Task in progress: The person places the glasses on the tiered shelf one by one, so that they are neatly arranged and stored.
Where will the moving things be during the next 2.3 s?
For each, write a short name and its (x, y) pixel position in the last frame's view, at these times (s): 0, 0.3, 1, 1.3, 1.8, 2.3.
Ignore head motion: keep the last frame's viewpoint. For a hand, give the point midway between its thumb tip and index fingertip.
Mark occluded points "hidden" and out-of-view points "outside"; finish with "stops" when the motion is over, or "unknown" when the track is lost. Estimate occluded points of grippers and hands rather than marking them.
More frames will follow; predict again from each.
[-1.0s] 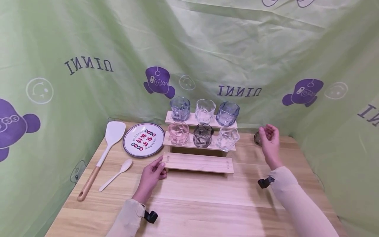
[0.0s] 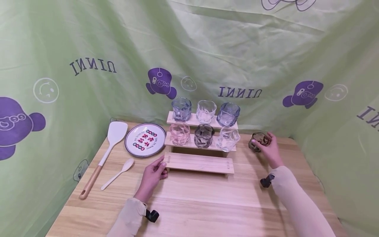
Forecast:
smoky brown glass: (258, 142) (256, 144) (255, 146) (254, 150) (247, 162) (205, 161)
right hand: (264, 136) (259, 138) (256, 142) (255, 145) (245, 158) (202, 160)

